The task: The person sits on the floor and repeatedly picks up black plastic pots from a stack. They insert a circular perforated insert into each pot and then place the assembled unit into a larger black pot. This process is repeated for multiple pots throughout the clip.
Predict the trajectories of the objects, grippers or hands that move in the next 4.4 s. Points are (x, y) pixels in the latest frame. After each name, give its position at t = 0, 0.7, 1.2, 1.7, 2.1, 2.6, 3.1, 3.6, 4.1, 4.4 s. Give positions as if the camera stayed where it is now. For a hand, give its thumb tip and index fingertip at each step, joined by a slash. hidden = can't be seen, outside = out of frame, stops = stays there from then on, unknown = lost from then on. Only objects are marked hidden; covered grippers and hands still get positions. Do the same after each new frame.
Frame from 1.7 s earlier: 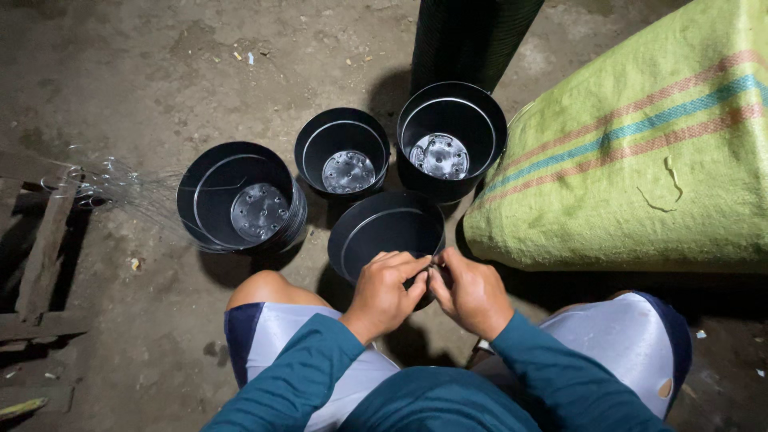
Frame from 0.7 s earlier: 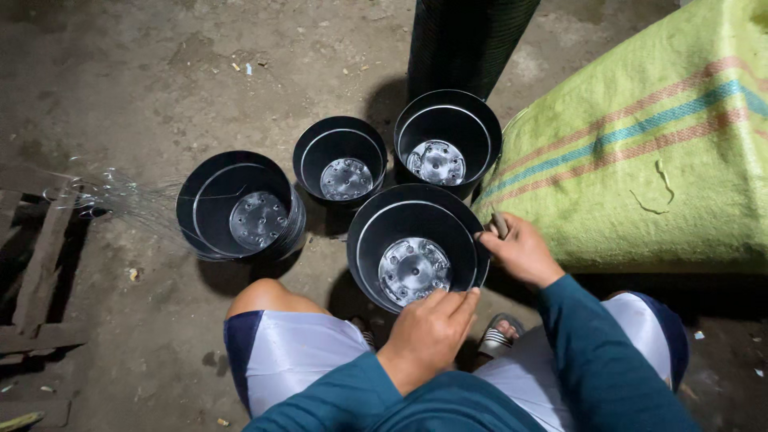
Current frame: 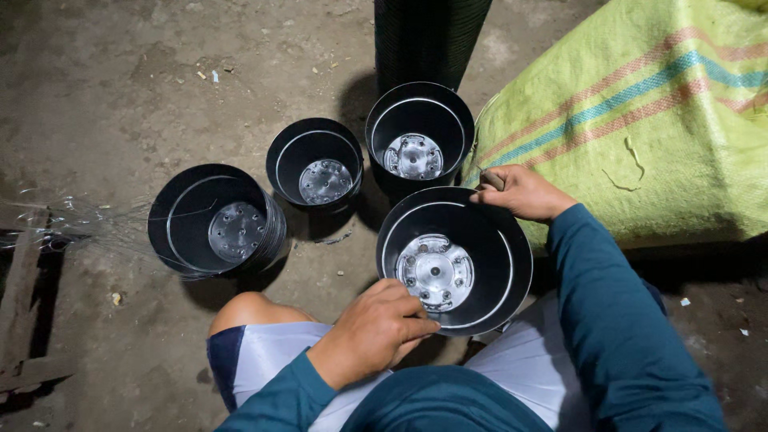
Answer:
black plastic pot: (454, 260) (381, 264) (378, 266) (374, 268) (363, 264) (377, 231) (429, 122) (425, 130) stops
small pointed hand tool: (492, 180) (415, 271) (413, 275) (411, 278) (410, 278) (546, 203) (526, 212) (506, 217) (500, 222) (498, 222)
left hand: (418, 343)/(434, 331) (390, 266)/(390, 255) (390, 275)/(391, 266) (393, 279)/(394, 269) (398, 286)/(399, 273) (393, 263)/(395, 249) (411, 153)/(408, 130) (348, 199)/(342, 202) (345, 200)/(336, 201) (337, 198)/(331, 201)
right hand: (478, 197)/(493, 201) (407, 276)/(408, 264) (406, 282)/(407, 269) (408, 289)/(409, 275) (403, 287)/(413, 277) (535, 217)/(529, 212) (520, 218)/(521, 215) (500, 222)/(504, 217) (492, 226)/(496, 221) (492, 229)/(496, 221)

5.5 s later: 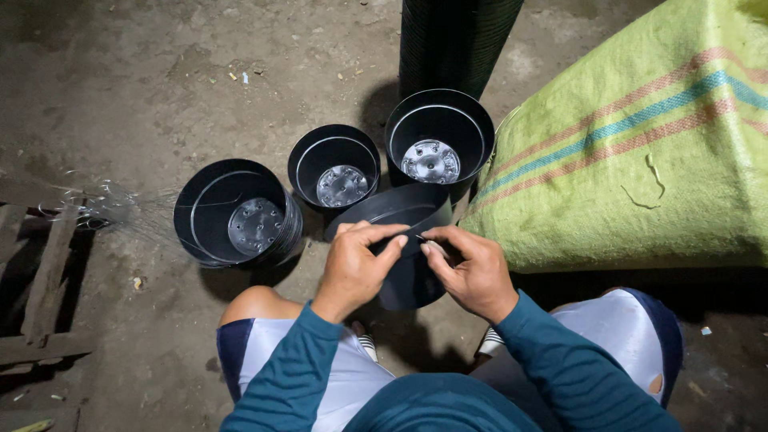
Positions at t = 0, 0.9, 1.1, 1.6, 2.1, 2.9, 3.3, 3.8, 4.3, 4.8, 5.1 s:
black plastic pot: (396, 240) (386, 235) (382, 222) (372, 208) (402, 207) (400, 267) (388, 254) (373, 246) (380, 247) (383, 241) (420, 256)
small pointed hand tool: (432, 244) (432, 258) (434, 256) (513, 216) (496, 225) (462, 240) (423, 267) (427, 271) (435, 278) (511, 224) (496, 219)
left hand: (404, 241)/(405, 230) (419, 264)/(420, 251) (414, 263)/(416, 250) (406, 256)/(407, 242) (426, 292)/(432, 270) (407, 264)/(409, 256) (405, 265)/(405, 256) (408, 275)/(413, 261) (413, 291)/(419, 274) (423, 308)/(429, 281) (460, 351)/(462, 310)
right hand: (428, 248)/(428, 235) (422, 261)/(430, 252) (428, 264)/(432, 251) (511, 214)/(500, 215) (471, 230)/(471, 216) (458, 248)/(458, 229) (418, 272)/(422, 263) (418, 276)/(427, 268) (431, 290)/(435, 273) (489, 224)/(494, 238) (478, 232)/(497, 233)

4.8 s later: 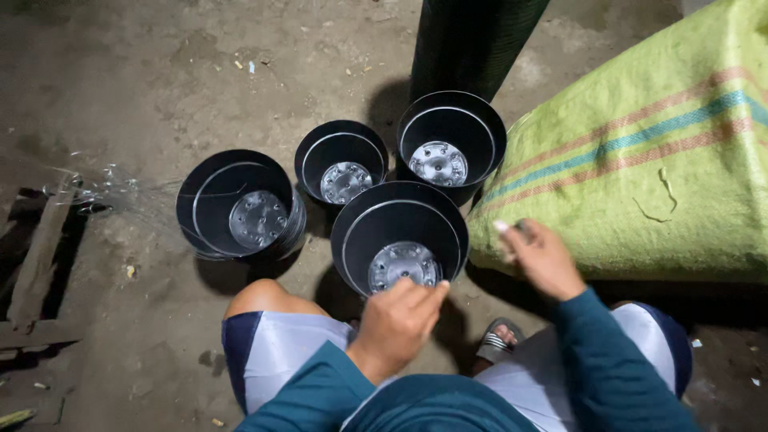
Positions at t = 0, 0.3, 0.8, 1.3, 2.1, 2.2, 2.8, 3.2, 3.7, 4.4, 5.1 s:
black plastic pot: (400, 241) (433, 258) (475, 280) (433, 269) (397, 275) (397, 275) (389, 274) (407, 197) (443, 126) (455, 138) (455, 138)
black plastic pot: (341, 163) (341, 163) (341, 163) (341, 163) (341, 163) (341, 163) (341, 163) (341, 163) (341, 163) (342, 161) (356, 152)
small pointed hand tool: (523, 229) (507, 223) (523, 199) (517, 187) (429, 282) (428, 282) (430, 280) (558, 237) (534, 232) (516, 238) (502, 238)
left hand: (436, 310)/(444, 284) (474, 355)/(476, 314) (443, 361)/(456, 347) (430, 296)/(432, 290) (408, 278)/(406, 268) (408, 279)/(406, 269) (416, 289)/(418, 273) (426, 259)/(435, 243) (415, 143)/(409, 119) (367, 199)/(362, 202) (347, 141)/(341, 133)
right hand: (501, 229)/(505, 243) (489, 236)/(508, 238) (500, 217)/(531, 215) (506, 186)/(516, 194) (423, 288)/(424, 273) (423, 288)/(424, 275) (424, 291)/(429, 280) (546, 246)/(539, 239) (526, 239)/(527, 235) (507, 244)/(510, 236) (496, 241)/(498, 233)

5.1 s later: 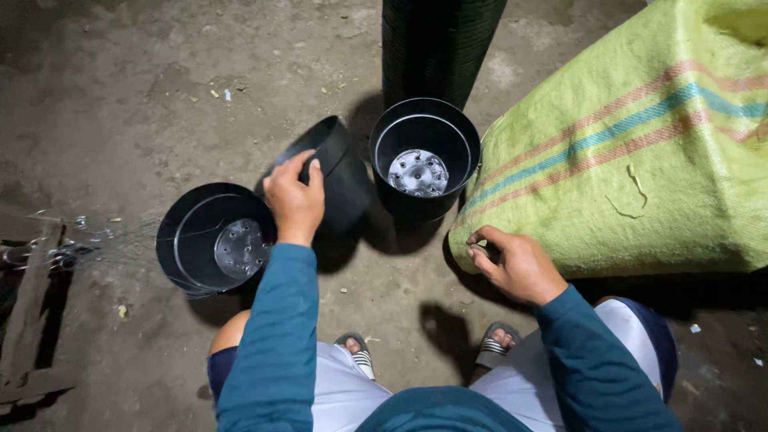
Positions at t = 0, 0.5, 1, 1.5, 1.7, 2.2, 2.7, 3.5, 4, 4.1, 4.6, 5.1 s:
black plastic pot: (324, 178) (383, 261) (384, 285) (372, 286) (373, 295) (376, 287) (372, 241) (387, 290) (376, 290) (373, 290) (366, 291) (364, 291)
small pointed hand tool: (479, 248) (423, 265) (421, 276) (418, 291) (414, 293) (479, 288) (451, 272) (482, 236) (413, 290) (413, 291) (411, 295) (416, 300)
left hand: (317, 165)/(311, 157) (390, 264)/(389, 255) (396, 277)/(396, 266) (399, 292)/(400, 282) (406, 297)/(406, 286) (399, 303)/(399, 292) (424, 313)/(427, 288) (393, 301)/(392, 292) (389, 291)/(391, 281) (390, 289)/(392, 278) (394, 296)/(396, 285) (401, 311)/(405, 297)
right hand: (473, 252)/(475, 243) (420, 270)/(420, 255) (417, 282)/(418, 267) (410, 298)/(416, 287) (407, 297)/(417, 292) (470, 298)/(467, 288) (434, 276)/(439, 263) (482, 233)/(480, 222) (410, 296)/(410, 282) (409, 297)/(409, 283) (407, 306)/(408, 293) (413, 309)/(415, 296)

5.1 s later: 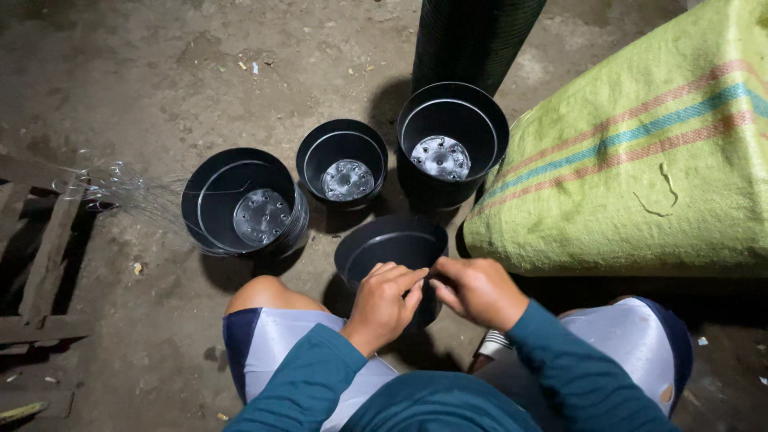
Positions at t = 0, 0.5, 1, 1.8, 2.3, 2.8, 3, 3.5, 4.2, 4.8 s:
black plastic pot: (391, 259) (403, 244) (483, 290) (409, 268) (401, 266) (385, 246) (383, 259) (409, 223) (450, 135) (450, 135)
small pointed hand tool: (437, 277) (507, 230) (529, 211) (455, 256) (429, 275) (430, 278) (429, 281) (561, 236) hidden hidden
left hand: (421, 285)/(427, 272) (441, 301)/(446, 281) (432, 362)/(443, 336) (408, 267)/(410, 256) (408, 270)/(410, 260) (417, 286)/(420, 273) (418, 289)/(421, 274) (420, 265)/(430, 243) (367, 171)/(357, 161) (359, 192)/(356, 195)
right hand: (432, 286)/(436, 273) (486, 231)/(493, 244) (512, 228)/(530, 231) (451, 263)/(452, 248) (424, 282)/(426, 269) (423, 287)/(431, 276) (419, 287)/(430, 276) (551, 246)/(542, 241) (714, 325)/(709, 332) (687, 339)/(679, 346)

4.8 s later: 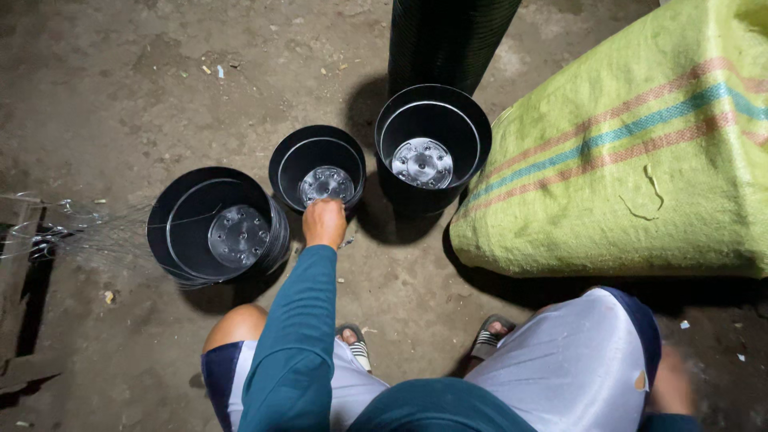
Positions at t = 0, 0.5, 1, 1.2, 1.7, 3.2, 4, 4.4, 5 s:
black plastic pot: (317, 170) (319, 175) (313, 174) (312, 170) (338, 187) (363, 286) (334, 264) (377, 240) (424, 274)
small pointed hand tool: hidden (599, 264) (517, 274) (510, 279) (506, 281) (406, 277) (480, 247) (462, 260) (519, 218)
left hand: (342, 205)/(340, 208) (360, 213)/(348, 202) (345, 201)/(343, 204) (341, 198)/(340, 201) (328, 164)/(318, 155) (387, 279)/(389, 265) (370, 286)/(369, 270) (421, 318)/(424, 297) (393, 347)/(396, 338)
right hand: (676, 338)/(669, 345) (586, 266)/(575, 261) (504, 278)/(504, 275) (498, 282)/(503, 279) (496, 288)/(503, 272) (402, 284)/(407, 274) (482, 235)/(467, 244) (437, 271)/(444, 258) (498, 218)/(494, 213)

